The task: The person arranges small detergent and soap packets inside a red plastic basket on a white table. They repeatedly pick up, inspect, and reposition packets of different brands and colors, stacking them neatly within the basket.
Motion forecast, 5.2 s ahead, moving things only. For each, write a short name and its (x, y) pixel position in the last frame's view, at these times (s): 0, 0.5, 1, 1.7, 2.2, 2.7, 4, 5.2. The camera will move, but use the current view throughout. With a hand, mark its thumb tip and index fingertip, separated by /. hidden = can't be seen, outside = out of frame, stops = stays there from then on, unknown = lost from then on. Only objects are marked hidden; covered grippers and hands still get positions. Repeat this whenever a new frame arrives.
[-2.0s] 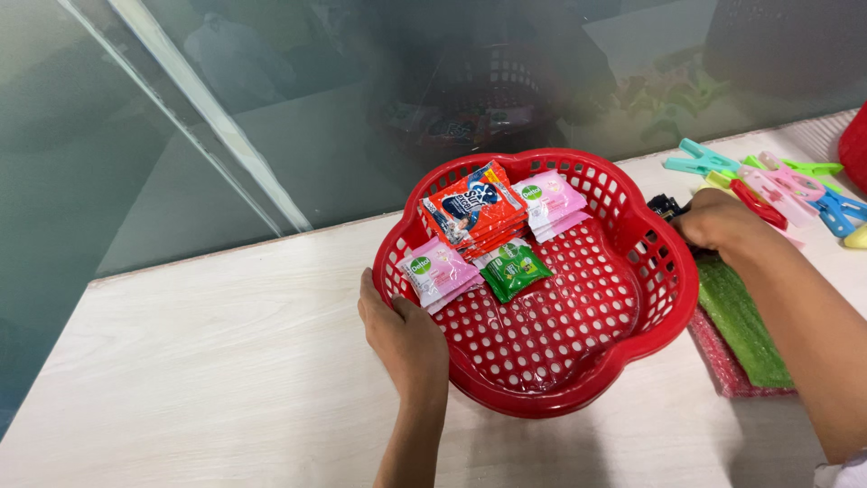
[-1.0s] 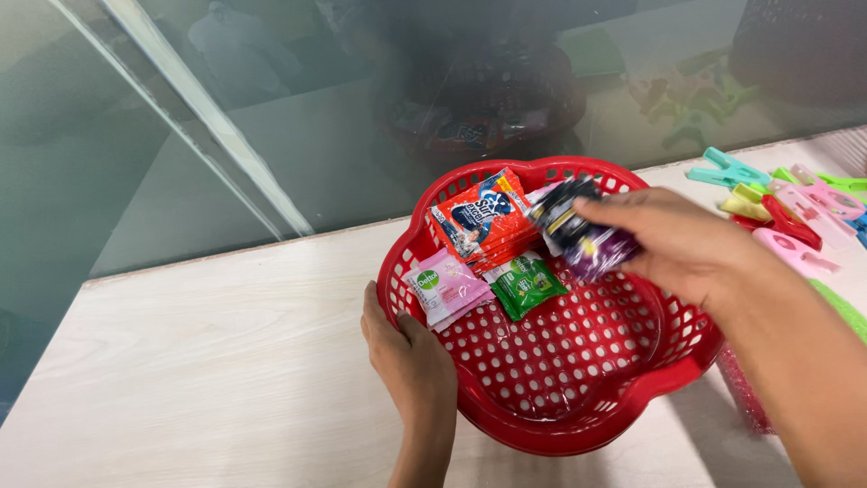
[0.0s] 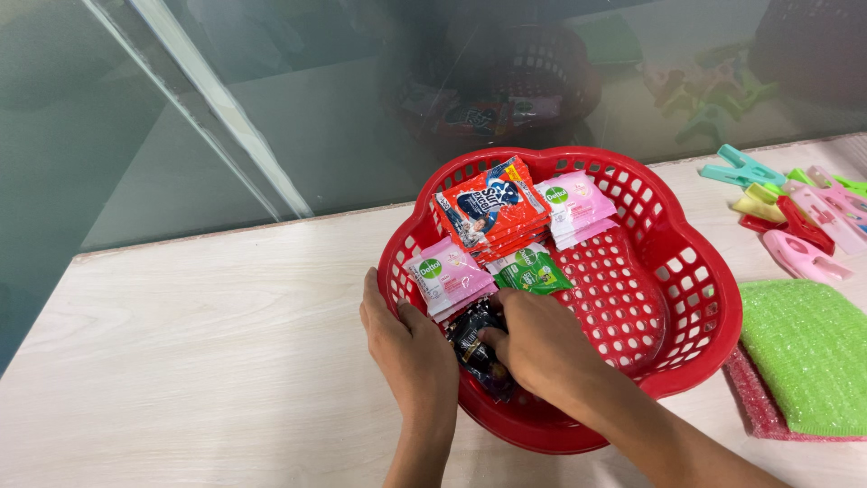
black and purple shampoo sachets: (482, 347) (487, 353) (487, 353) (487, 353) (512, 370) (518, 367) (378, 302) (472, 304)
green Dettol soap packets: (530, 272) (519, 283) (534, 289) (517, 310) (563, 283) (567, 282) (481, 340) (493, 359)
left hand: (399, 303)/(370, 271) (398, 303)/(371, 269) (395, 306)/(370, 273) (396, 296)/(359, 263) (492, 343)/(509, 342) (488, 355)/(499, 348) (366, 302)/(374, 300) (436, 273)/(430, 263)
right hand: (483, 334)/(499, 310) (530, 286)/(552, 268) (543, 285)/(537, 293) (528, 293)/(528, 299) (581, 275)/(572, 283) (580, 274)/(574, 283) (494, 332)/(492, 328) (473, 301)/(473, 326)

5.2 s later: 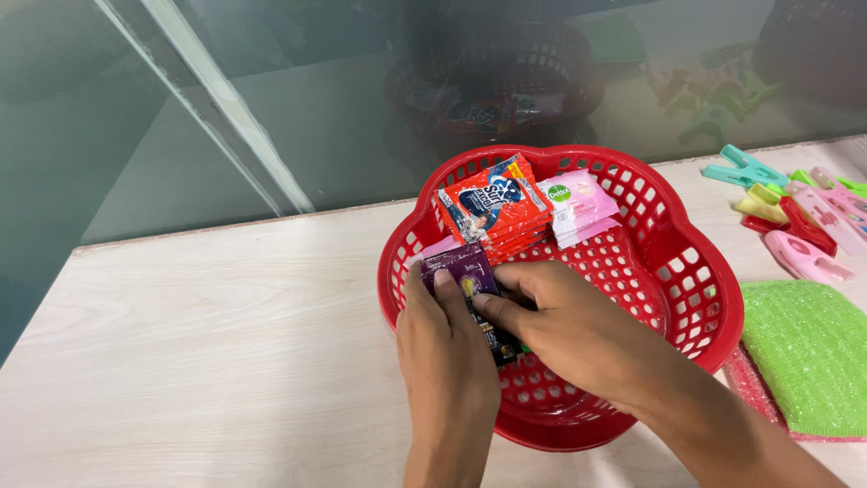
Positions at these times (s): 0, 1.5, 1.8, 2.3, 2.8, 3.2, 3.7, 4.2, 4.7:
black and purple shampoo sachets: (473, 301) (496, 328) (493, 339) (485, 325) (479, 320) stops
green Dettol soap packets: (516, 352) (516, 352) (516, 352) (516, 352) (516, 352) (516, 352) (486, 366) (499, 368) (495, 371)
left hand: (436, 269)/(430, 259) (448, 354)/(424, 316) (449, 354)/(430, 318) (448, 354)/(435, 323) (446, 357)/(437, 323) (444, 358)/(434, 325) (443, 359)/(437, 328) (446, 359)/(378, 322) (445, 359)/(386, 325)
right hand: (474, 298)/(473, 323) (506, 321)/(504, 332) (508, 335)/(518, 361) (504, 326)/(512, 351) (487, 326)/(545, 356) (507, 327)/(542, 364) (505, 361)/(533, 361) (584, 329)/(573, 320) (503, 385)/(532, 310)

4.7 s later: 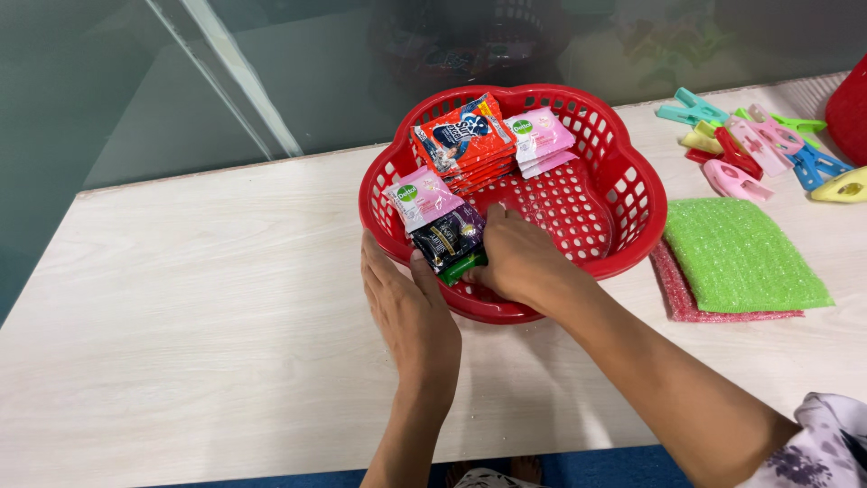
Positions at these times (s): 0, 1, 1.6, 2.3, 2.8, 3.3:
green scrub pad: (740, 255) (740, 255) (740, 255) (717, 250) (716, 227) (627, 136)
right hand: (470, 286)/(494, 225) (465, 279)/(488, 228) (485, 267)/(499, 224) (656, 250)/(760, 183) (661, 235)/(760, 179) (566, 152)/(673, 83)

